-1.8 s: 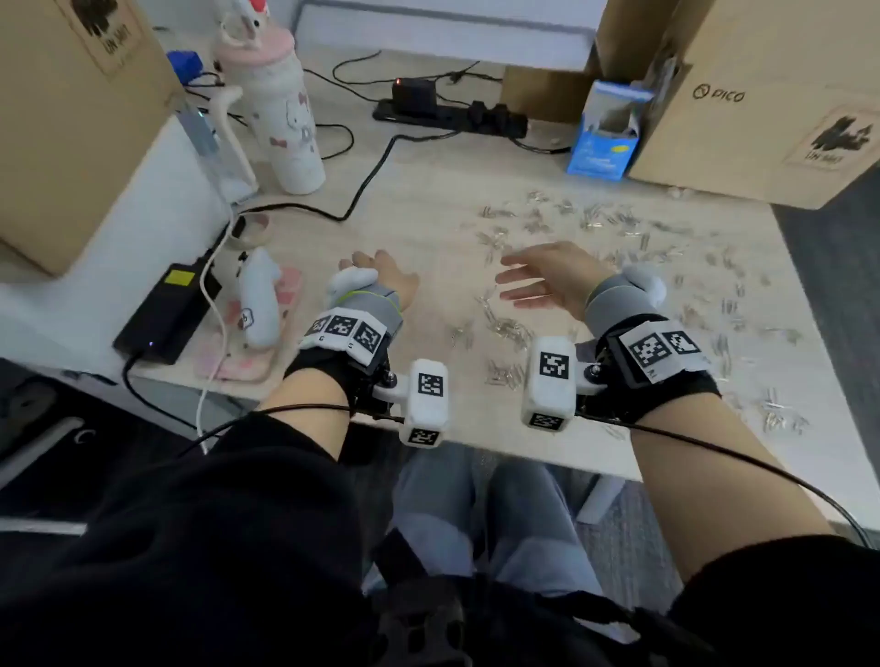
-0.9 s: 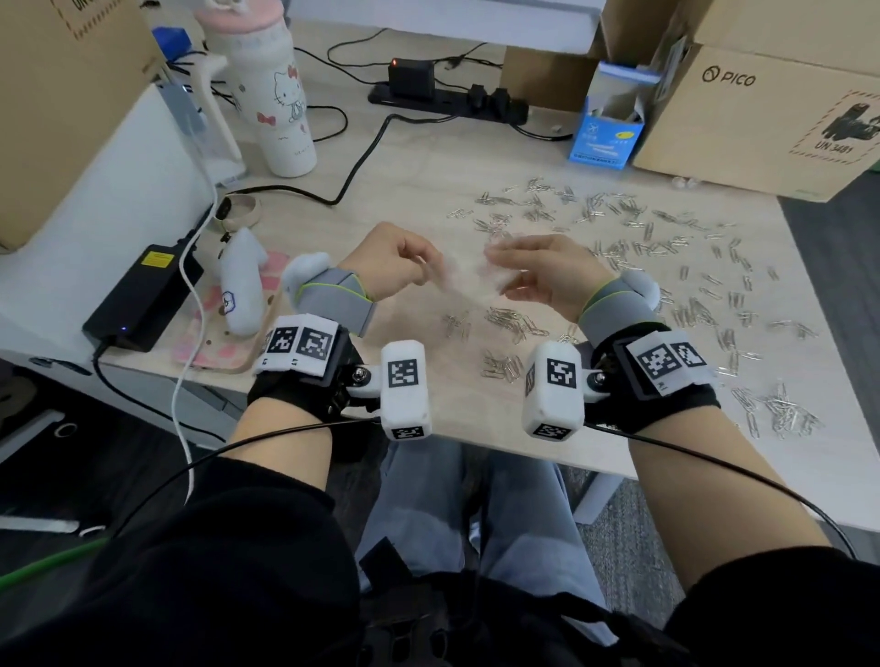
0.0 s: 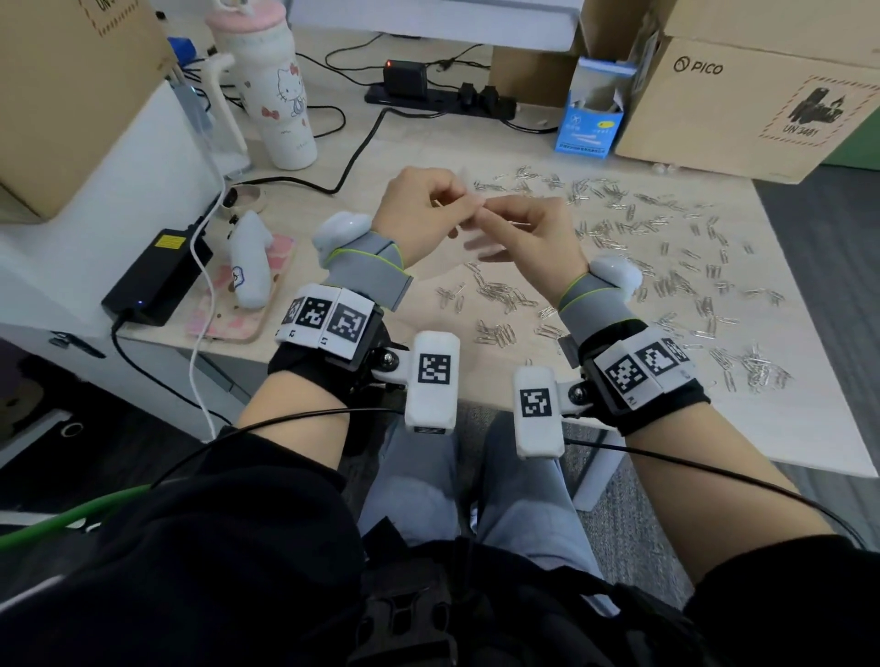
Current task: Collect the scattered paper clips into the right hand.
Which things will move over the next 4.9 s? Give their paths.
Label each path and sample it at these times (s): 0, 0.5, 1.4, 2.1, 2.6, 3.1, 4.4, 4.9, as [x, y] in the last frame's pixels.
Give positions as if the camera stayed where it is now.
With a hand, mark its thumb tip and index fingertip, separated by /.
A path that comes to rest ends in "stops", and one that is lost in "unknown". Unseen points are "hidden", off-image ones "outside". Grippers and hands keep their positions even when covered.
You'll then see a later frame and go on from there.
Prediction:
transparent plastic bag: [465, 253] [456, 273] [440, 246] [434, 226] [389, 240] stops
bunch of silver paper clips: hidden hidden hidden hidden hidden hidden [575, 293] [639, 278]
left hand: [478, 197]/[468, 213] [466, 226]/[452, 244] [464, 234]/[433, 185] [421, 239]/[434, 208] [523, 218]/[505, 175] [553, 244]/[525, 216] [591, 291]/[584, 286] [653, 251]/[661, 247]
right hand: [476, 213]/[464, 215] [466, 237]/[475, 249] [469, 243]/[484, 245] [518, 216]/[518, 225] [560, 205]/[557, 207] [597, 219]/[594, 221] [632, 280]/[609, 289] [636, 258]/[630, 243]

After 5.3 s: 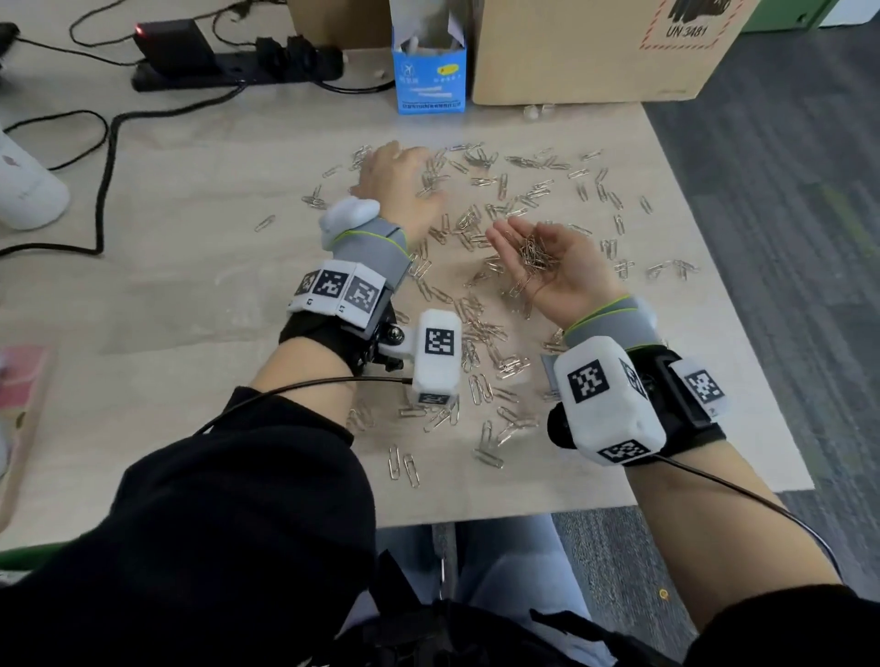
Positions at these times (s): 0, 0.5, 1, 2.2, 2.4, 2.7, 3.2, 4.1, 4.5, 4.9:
bunch of silver paper clips: [536, 254] [534, 255] [553, 292] [554, 323] [558, 310] [559, 292] [553, 289] [576, 263] [590, 303] [606, 356]
left hand: [446, 189]/[428, 159] [458, 203]/[441, 183] [497, 352]/[486, 266] [526, 324]/[521, 303] [555, 325]/[559, 300] [569, 346]/[558, 288] [535, 278]/[544, 278] [506, 212]/[509, 195] [553, 343]/[538, 276] [540, 400]/[540, 323]
right hand: [530, 227]/[507, 222] [528, 221]/[500, 220] [549, 258]/[522, 254] [565, 296]/[541, 299] [547, 280]/[535, 280] [552, 262]/[529, 254] [540, 257]/[522, 249] [574, 235]/[548, 225] [585, 274]/[559, 261] [602, 322]/[578, 314]

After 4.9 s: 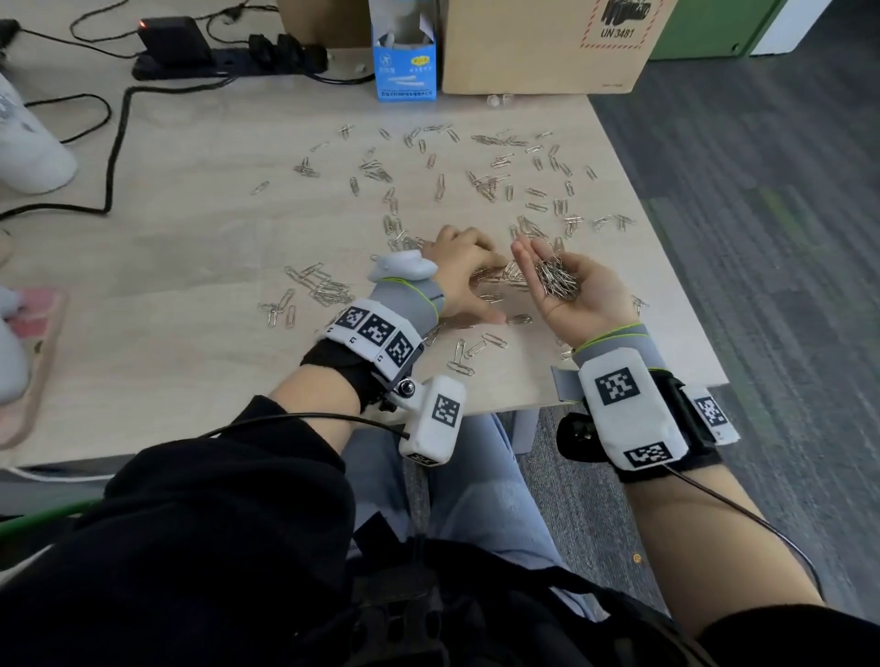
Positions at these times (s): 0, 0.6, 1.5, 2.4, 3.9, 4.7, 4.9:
bunch of silver paper clips: [555, 278] [543, 279] [499, 258] [501, 290] [413, 258] [347, 235] [333, 237]
left hand: [505, 323]/[503, 264] [473, 261]/[470, 251] [435, 235]/[413, 215] [440, 313]/[436, 288] [403, 241]/[409, 221] [336, 245]/[309, 256] [322, 242]/[297, 257]
right hand: [552, 253]/[530, 239] [539, 260]/[515, 249] [494, 237]/[471, 227] [493, 266]/[466, 257] [398, 229]/[375, 217] [338, 220]/[307, 208] [322, 222]/[292, 211]

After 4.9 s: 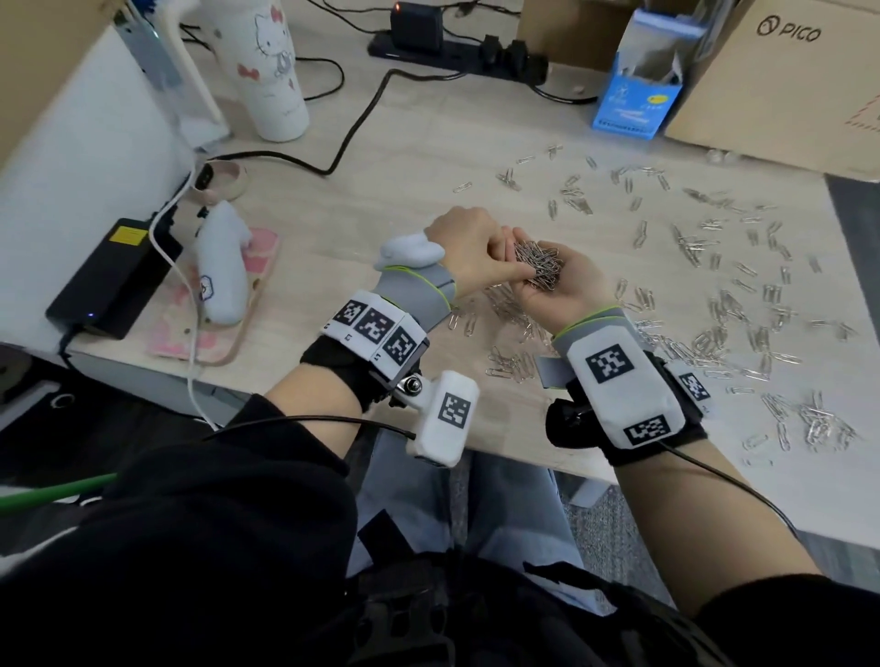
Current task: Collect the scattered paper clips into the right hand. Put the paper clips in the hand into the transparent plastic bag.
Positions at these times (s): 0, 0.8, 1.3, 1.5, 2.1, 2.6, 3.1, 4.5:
transparent plastic bag: [369, 234] [446, 258] [453, 279] [451, 280] [436, 258] [426, 257] [418, 227] hidden
bunch of silver paper clips: [540, 264] [522, 266] [505, 261] [503, 257] [453, 243] [423, 256] [413, 230] hidden
left hand: [533, 267]/[500, 273] [450, 237]/[449, 236] [476, 245]/[474, 251] [476, 248]/[480, 253] [453, 225]/[457, 234] [438, 220]/[446, 228] [434, 166]/[433, 172] [497, 333]/[498, 353]
right hand: [531, 245]/[515, 230] [513, 246]/[492, 231] [497, 242]/[480, 237] [495, 236]/[468, 236] [497, 169]/[449, 233] [465, 180]/[441, 216] [485, 211]/[465, 211] [646, 333]/[620, 325]

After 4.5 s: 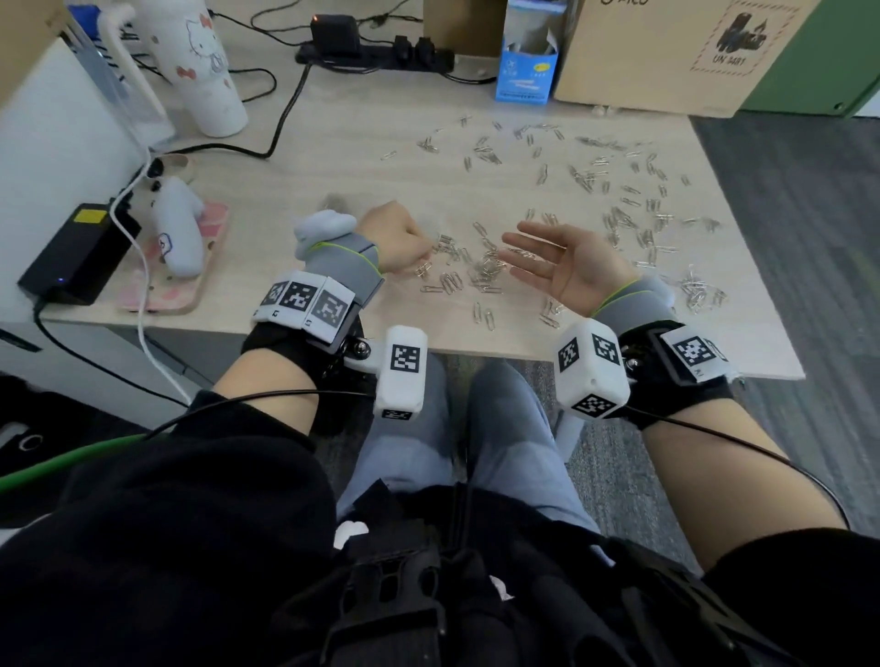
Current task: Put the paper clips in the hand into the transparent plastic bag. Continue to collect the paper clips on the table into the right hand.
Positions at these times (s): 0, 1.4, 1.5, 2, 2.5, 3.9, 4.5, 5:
bunch of silver paper clips: [461, 261] [461, 261] [535, 262] [550, 260] [550, 251] [677, 222] [670, 237] [669, 260]
left hand: [423, 252]/[426, 267] [512, 309]/[507, 261] [521, 295]/[515, 262] [555, 324]/[539, 236] [562, 261]/[556, 247] [636, 215]/[627, 183] [618, 247]/[617, 240] [597, 322]/[609, 270]
right hand: [540, 230]/[519, 226] [604, 246]/[587, 237] [612, 247]/[598, 238] [632, 249]/[612, 237] [634, 256]/[614, 245] [674, 210]/[659, 198] [667, 224]/[652, 212] [669, 241]/[650, 228]

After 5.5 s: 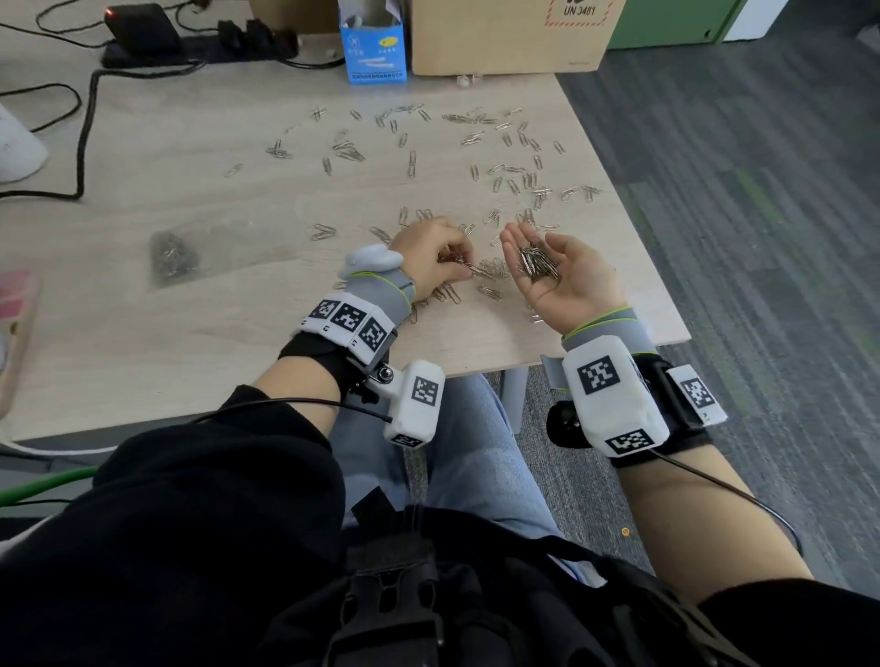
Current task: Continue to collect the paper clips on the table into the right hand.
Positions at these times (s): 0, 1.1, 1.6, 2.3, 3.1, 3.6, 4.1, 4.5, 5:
transparent plastic bag: [223, 248] [223, 248] [223, 248] [223, 248] [223, 248] [223, 248] [223, 248] [223, 248] [188, 251]
bunch of silver paper clips: [538, 261] [486, 237] [493, 244] [497, 259] [496, 246] [468, 247] [433, 232] [378, 233] [363, 229]
left hand: [470, 275]/[470, 262] [483, 209]/[491, 200] [436, 285]/[422, 218] [429, 285]/[430, 261] [423, 247]/[419, 236] [471, 233]/[471, 220] [375, 191]/[376, 178] [283, 220]/[274, 207] [297, 223]/[288, 233]
right hand: [542, 236]/[520, 227] [479, 214]/[461, 206] [501, 216]/[468, 212] [519, 223]/[470, 226] [511, 213]/[469, 216] [464, 215]/[460, 209] [428, 207]/[405, 202] [372, 211]/[346, 206] [358, 211]/[329, 204]

